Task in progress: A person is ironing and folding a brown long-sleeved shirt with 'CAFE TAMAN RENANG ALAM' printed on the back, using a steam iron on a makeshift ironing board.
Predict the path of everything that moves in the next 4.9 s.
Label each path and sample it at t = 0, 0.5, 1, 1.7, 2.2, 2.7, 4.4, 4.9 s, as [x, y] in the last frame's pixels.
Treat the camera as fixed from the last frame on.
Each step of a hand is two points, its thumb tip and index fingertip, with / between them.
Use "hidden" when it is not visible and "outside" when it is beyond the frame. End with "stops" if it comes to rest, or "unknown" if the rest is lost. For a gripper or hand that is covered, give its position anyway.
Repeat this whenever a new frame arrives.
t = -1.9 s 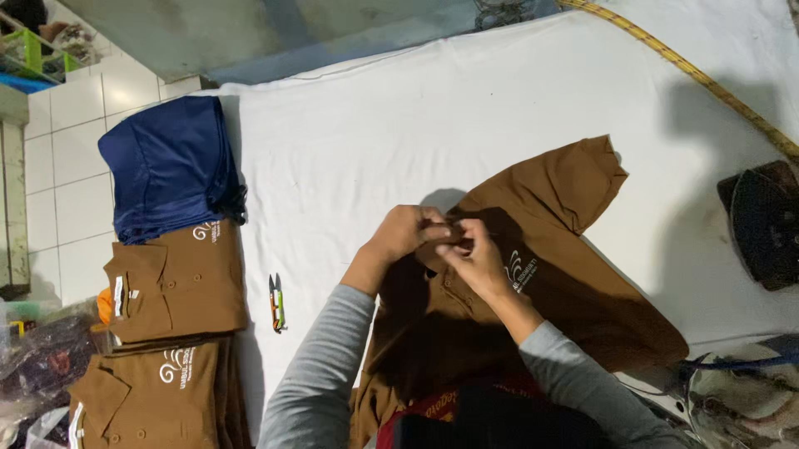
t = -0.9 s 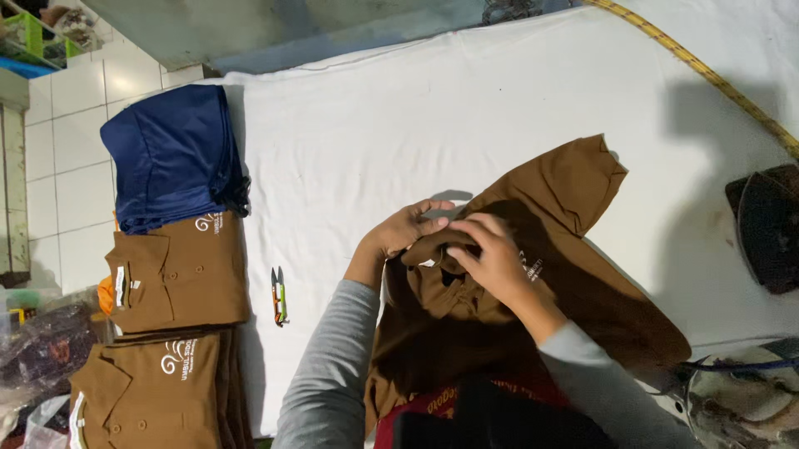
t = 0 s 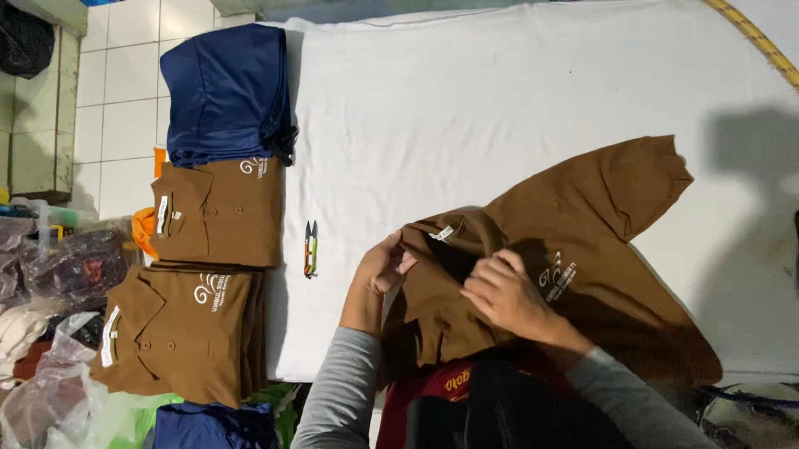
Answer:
brown polo shirt with white print: [531, 299] [525, 299] [522, 297] [526, 293] [531, 291] [549, 306] outside hidden
left hand: [404, 239]/[409, 246] [404, 241]/[395, 247] [405, 251]/[404, 243] [422, 249]/[420, 227] [416, 294]/[396, 292] [401, 331]/[401, 309] unknown
right hand: [465, 298]/[470, 295] [473, 229]/[472, 222] [464, 203]/[465, 184] [451, 279]/[449, 265] [537, 191]/[531, 185] [633, 265]/[625, 259] unknown

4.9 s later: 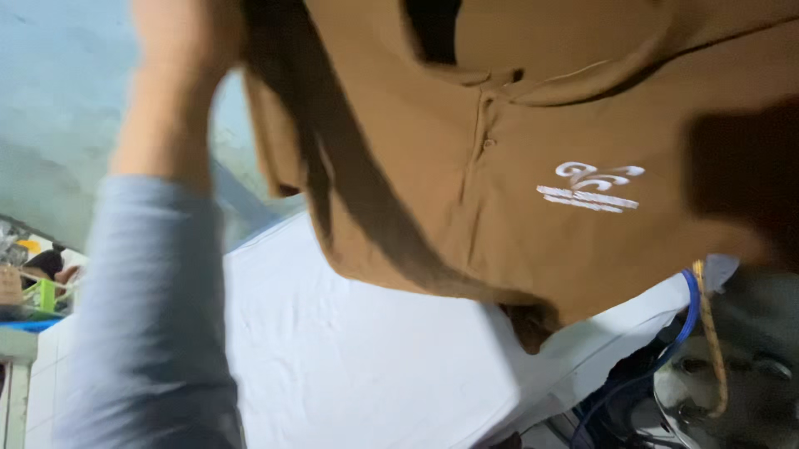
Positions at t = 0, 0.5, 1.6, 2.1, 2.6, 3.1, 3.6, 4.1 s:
brown polo shirt with white print: [541, 174] [611, 110] [410, 291] [410, 301] [419, 301] [410, 305] [420, 311] [419, 312]

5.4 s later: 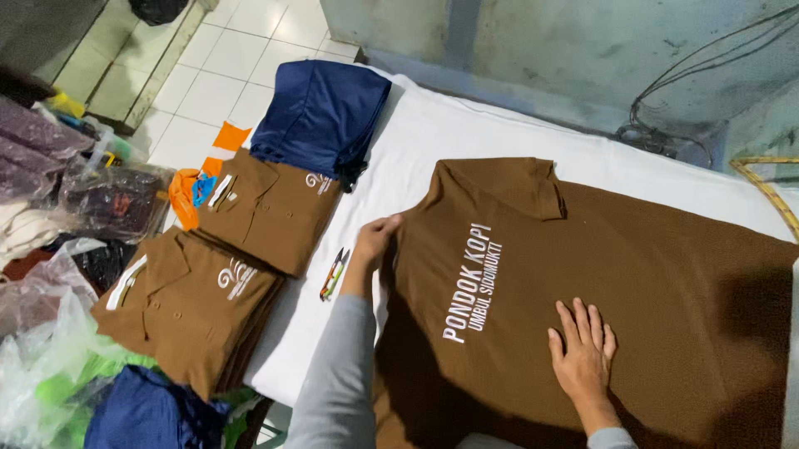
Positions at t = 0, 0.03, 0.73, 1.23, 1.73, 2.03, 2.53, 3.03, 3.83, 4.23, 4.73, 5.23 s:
brown polo shirt with white print: [581, 312] [580, 310] [570, 290] [538, 283] [529, 284] [553, 285] [585, 296] [580, 264] [621, 282] [604, 276] [620, 276] [665, 261]
left hand: [404, 225]/[405, 233] [399, 224]/[399, 232] [396, 292]/[394, 260] [380, 292]/[377, 262] [379, 382]/[367, 386] [370, 381]/[356, 384] [423, 218]/[410, 215] [448, 195]/[426, 185] [432, 166]/[414, 183] [449, 149]/[435, 153] [460, 145]/[449, 144] [546, 240]/[538, 201]
right hand: [553, 338]/[561, 310] [553, 338]/[562, 309] [452, 210]/[452, 208] [461, 298]/[451, 267] [400, 338]/[380, 310] [427, 319]/[415, 295] [506, 247]/[506, 234] [544, 117]/[547, 110] outside [798, 243]/outside [780, 254]/outside [744, 269]/[770, 248]

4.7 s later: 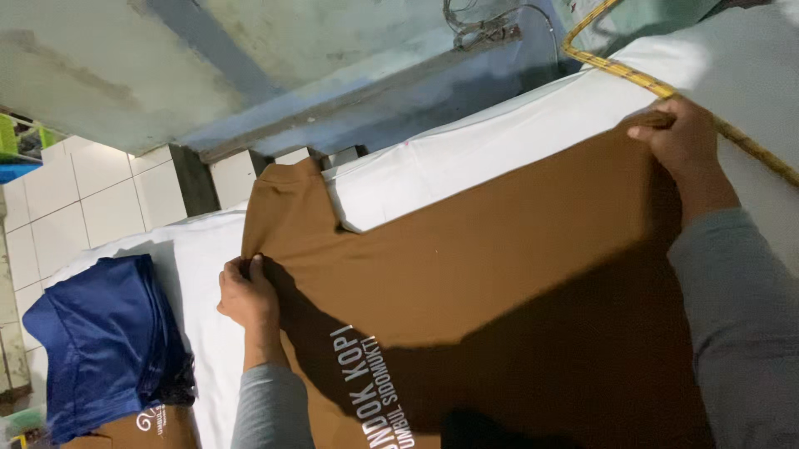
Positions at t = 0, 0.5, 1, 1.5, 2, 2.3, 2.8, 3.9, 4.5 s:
brown polo shirt with white print: [481, 324] [487, 337] [480, 348] [490, 360] [480, 359] stops
steam iron with wooden handle: outside outside outside outside outside outside [795, 313] outside [783, 311]
left hand: [256, 264]/[248, 268] [394, 324]/[360, 285] [393, 420]/[350, 390] outside outside outside outside outside outside
right hand: [625, 143]/[649, 138] [596, 208]/[604, 172] [660, 316]/[685, 282] [697, 412]/[742, 385] outside outside outside outside outside

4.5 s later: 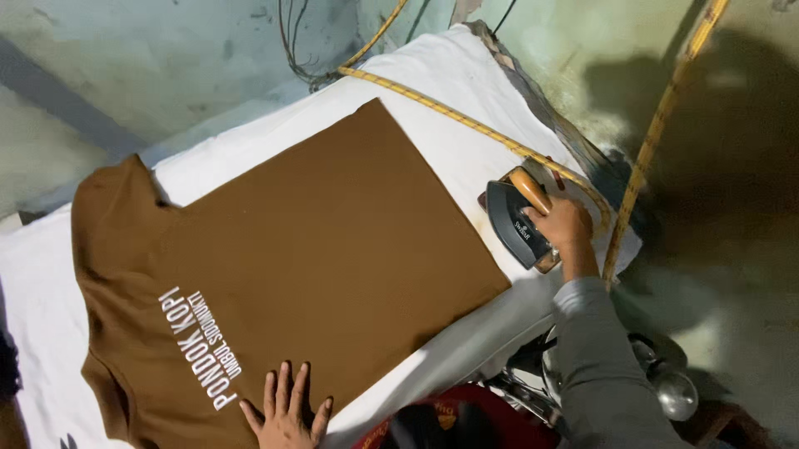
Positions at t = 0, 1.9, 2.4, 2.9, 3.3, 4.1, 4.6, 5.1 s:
brown polo shirt with white print: [287, 287] [287, 287] [287, 287] [299, 276] [275, 283] [297, 286] [262, 296] [231, 317]
steam iron with wooden handle: [521, 218] [398, 128] [329, 179] [226, 269] [151, 299] [464, 189] [320, 288] [200, 323]
right hand: [524, 213]/[541, 218] [392, 91]/[398, 97] [288, 154]/[303, 153] [137, 270]/[148, 268] [63, 301]/[70, 303] [443, 179]/[455, 176] [260, 301]/[266, 298] [92, 357]/[101, 355]

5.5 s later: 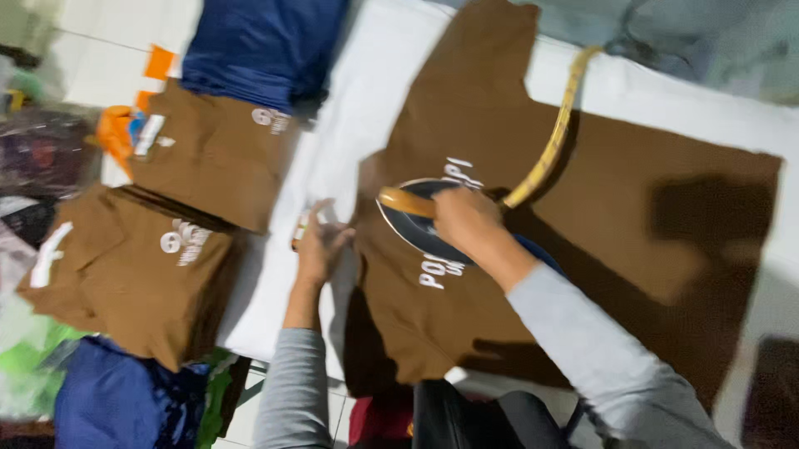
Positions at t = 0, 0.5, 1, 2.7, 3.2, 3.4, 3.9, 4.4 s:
brown polo shirt with white print: [549, 243] [560, 253] [548, 253] [595, 261] [583, 261] [579, 261] [568, 261] [555, 272]
steam iron with wooden handle: [431, 218] [724, 328] [528, 291] [460, 300] [721, 411] [743, 399] [714, 411] [528, 393]
left hand: [354, 239]/[331, 209] [363, 253]/[348, 265] [351, 262]/[342, 262] [365, 378]/[353, 381] unknown
right hand: [442, 219]/[446, 224] [744, 341]/[778, 359] [551, 305]/[555, 285] [460, 327]/[453, 326] [730, 422]/[735, 428] [751, 408]/[756, 414] [719, 435]/[722, 416] [524, 417]/[531, 410]

